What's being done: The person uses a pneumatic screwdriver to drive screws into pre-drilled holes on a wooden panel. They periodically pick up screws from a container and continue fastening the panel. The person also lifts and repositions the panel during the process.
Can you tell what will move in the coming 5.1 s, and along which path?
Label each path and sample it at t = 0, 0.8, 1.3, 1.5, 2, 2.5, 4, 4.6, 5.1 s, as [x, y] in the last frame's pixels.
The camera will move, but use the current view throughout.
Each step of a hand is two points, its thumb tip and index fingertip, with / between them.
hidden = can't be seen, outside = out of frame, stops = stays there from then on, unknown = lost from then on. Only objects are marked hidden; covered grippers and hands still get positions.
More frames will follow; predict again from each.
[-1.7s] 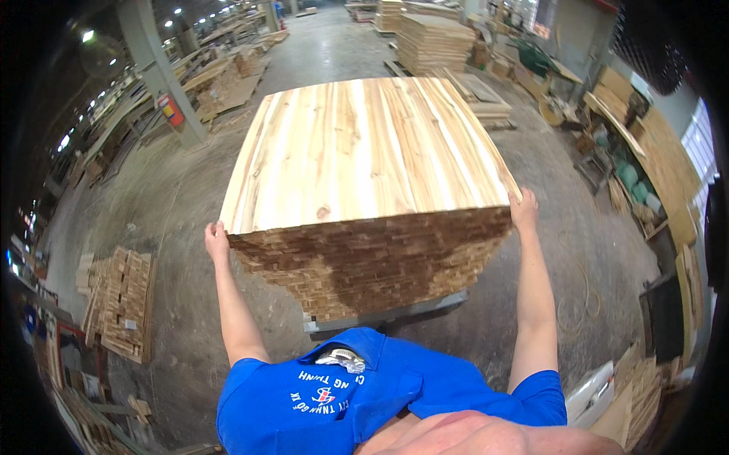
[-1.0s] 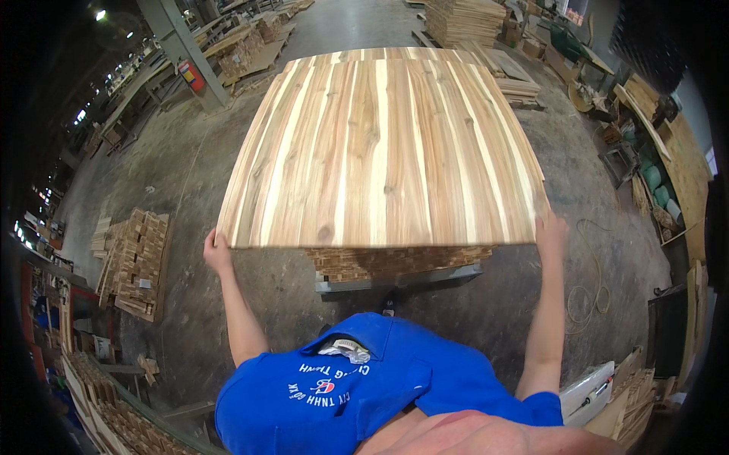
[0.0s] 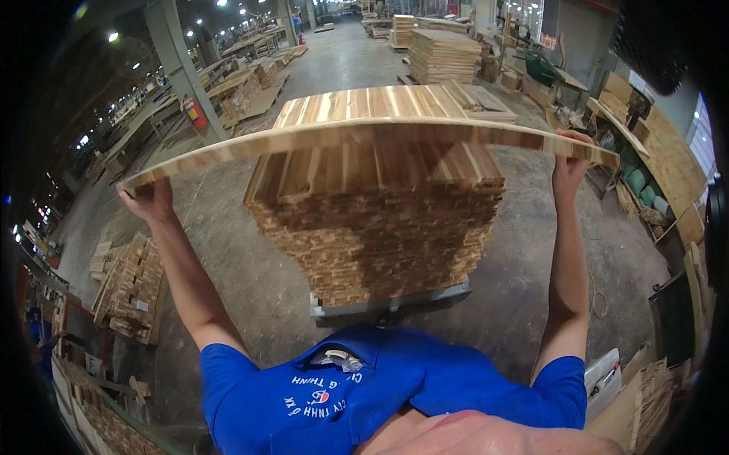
large striped wooden panel: [370, 132] [362, 34] [376, 44] [409, 27] [580, 128] [585, 402] outside outside outside
left hand: [121, 183]/[130, 165] [233, 86]/[231, 85] [241, 92]/[247, 94] [238, 83]/[240, 83] [338, 35]/[344, 34] [610, 195]/[603, 209] [619, 368]/[607, 362] [604, 410]/[616, 400] [605, 412]/[618, 402]
right hand: [560, 144]/[575, 129] [505, 23]/[517, 23] [485, 75]/[484, 79] [506, 70]/[504, 74] [671, 303]/[665, 294] outside outside outside outside

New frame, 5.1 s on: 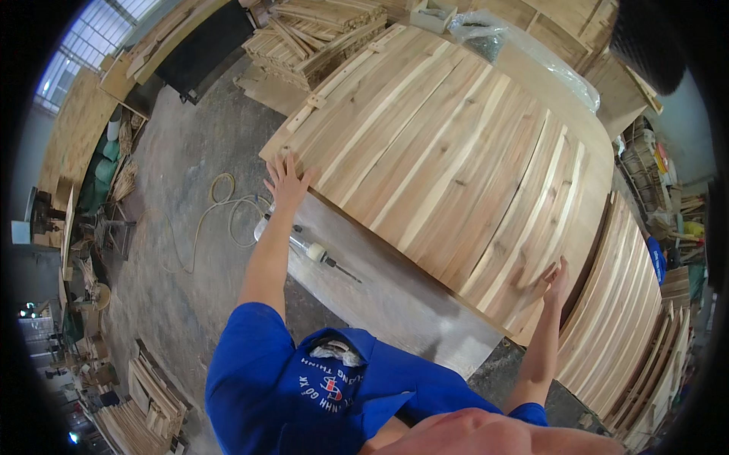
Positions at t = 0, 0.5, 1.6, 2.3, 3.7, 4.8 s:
large striped wooden panel: [450, 165] [437, 154] [452, 144] stops
drilled wooden rail: hidden hidden hidden hidden [285, 35] [377, 1]
drilled wooden rail: hidden hidden hidden hidden [289, 34] [377, 6]
left hand: [314, 171]/[290, 152] [297, 186]/[280, 164] [197, 298]/[199, 298] [218, 129]/[219, 120] [303, 50]/[294, 52] [325, 29]/[344, 27]
right hand: [563, 257]/[554, 259] [511, 252]/[531, 242] [346, 175]/[359, 159] [339, 142]/[346, 139] [365, 75]/[382, 68] [346, 30]/[364, 35]

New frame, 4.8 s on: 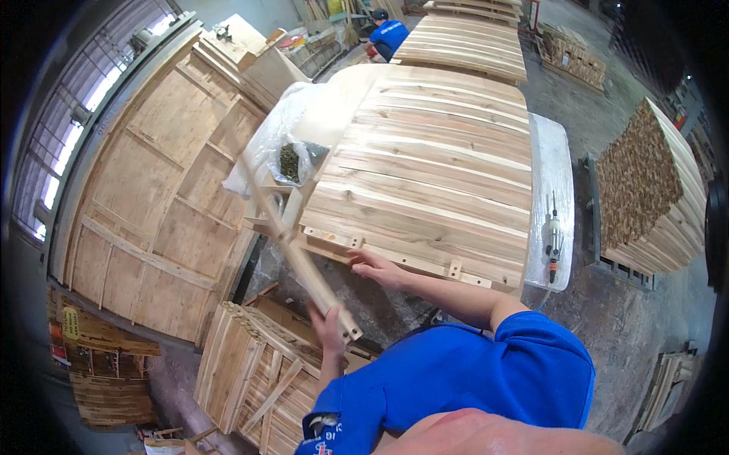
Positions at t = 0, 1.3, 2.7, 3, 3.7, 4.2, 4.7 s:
drilled wooden rail: [285, 250] [364, 151] [386, 155] stops
drilled wooden rail: [295, 248] [480, 171] [481, 173] [479, 175] [474, 173] stops
left hand: [338, 310]/[323, 293] [361, 200]/[360, 178] [373, 209]/[371, 186] stops
right hand: [355, 269]/[349, 254] [472, 210]/[479, 204] [466, 230]/[482, 213] stops

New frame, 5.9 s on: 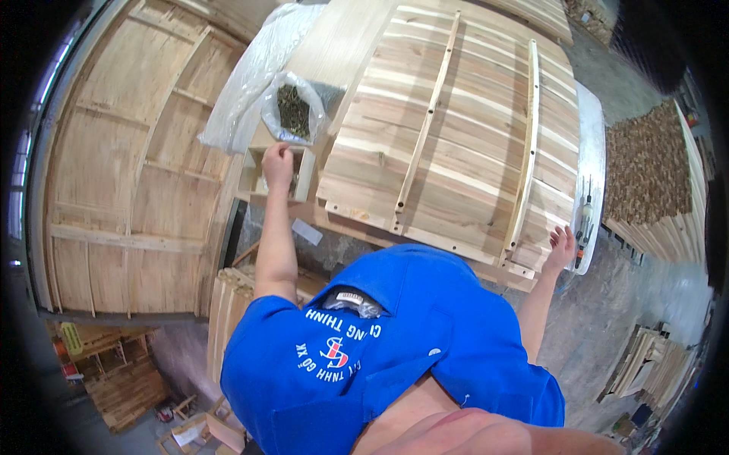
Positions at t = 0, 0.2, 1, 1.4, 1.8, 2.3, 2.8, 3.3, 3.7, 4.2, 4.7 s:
pneumatic screwdriver: [584, 223] [584, 223] [584, 223] [601, 235] [616, 232] [614, 221] [609, 209] [607, 213] [615, 211] [633, 234] [547, 194]
handful of screws: hidden hidden hidden [291, 108] [287, 118] [291, 120] [328, 95] [481, 146] [487, 165] [470, 177] [401, 197]
left hand: [288, 147]/[290, 142] [294, 128]/[294, 117] [325, 126]/[323, 112] [304, 105]/[301, 101] [284, 103]/[285, 100] [284, 107]/[284, 98] [321, 77]/[325, 80] [481, 140]/[485, 134] [493, 153]/[494, 150] [476, 159]/[482, 159] [406, 170]/[411, 170]
right hand: [563, 231]/[567, 224] [583, 250]/[584, 245] [574, 290]/[572, 275] [605, 297]/[605, 286] [648, 244]/[645, 243] [622, 208]/[627, 211] [604, 210]/[612, 203] [598, 209]/[605, 197] [608, 201]/[610, 200] [637, 234]/[636, 197] [558, 211]/[531, 160]

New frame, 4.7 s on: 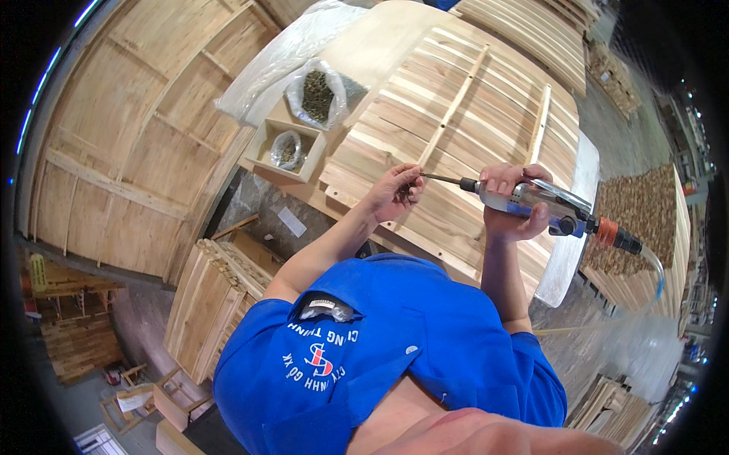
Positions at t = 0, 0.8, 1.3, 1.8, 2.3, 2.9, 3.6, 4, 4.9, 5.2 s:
pneumatic screwdriver: [538, 205] [521, 200] [548, 216] [549, 219] [561, 249] [579, 273] [600, 313] [601, 311] [598, 295] [598, 296]
handful of screws: [404, 191] [391, 152] [358, 126] [277, 149] [285, 156] [355, 165] [466, 189] [477, 210] [470, 214] [466, 217]
left hand: [414, 168]/[419, 169] [398, 124]/[406, 139] [361, 118]/[364, 111] [284, 137]/[285, 144] [285, 161]/[282, 158] [287, 142]/[283, 143] [475, 177]/[476, 176] [488, 199]/[488, 199] [480, 203]/[480, 203] [479, 206]/[480, 204]
right hand: [547, 213]/[530, 168] [481, 180]/[487, 134] [546, 207]/[558, 165] [543, 204]/[554, 164] [561, 245]/[575, 201] [589, 275]/[600, 238] [606, 313]/[618, 283] [609, 311]/[619, 283] [605, 297]/[614, 269] [604, 299]/[613, 271]

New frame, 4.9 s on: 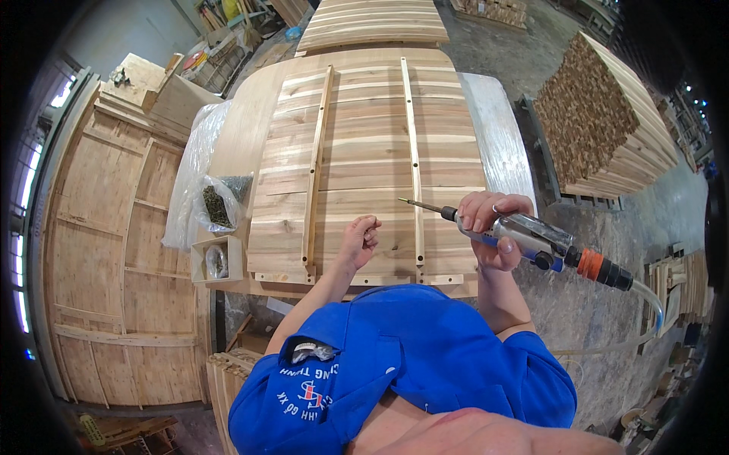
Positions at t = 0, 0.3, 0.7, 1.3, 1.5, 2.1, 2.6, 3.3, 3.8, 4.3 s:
pneumatic screwdriver: [526, 235] [526, 238] [516, 248] [493, 251] [484, 249] [466, 236] [448, 227] [434, 244] [435, 246] [422, 242]
handful of screws: [369, 234] [369, 238] [377, 246] [385, 250] [385, 252] hidden hidden hidden [384, 229] [349, 236]
left hand: [372, 219]/[373, 218] [374, 222]/[376, 218] [381, 230]/[384, 227] [394, 234]/[398, 230] [395, 236]/[398, 232] [407, 255]/[418, 245] [411, 266]/[425, 255] [426, 228]/[412, 200] [386, 215]/[389, 213] [350, 219]/[352, 219]
right hand: [505, 245]/[499, 203] [503, 248]/[499, 206] [496, 259]/[495, 212] [461, 258]/[457, 222] [451, 253]/[448, 219] [423, 245]/[425, 221] [416, 242]/[419, 225] [410, 251]/[413, 241] [406, 255]/[407, 235] [384, 251]/[388, 209]

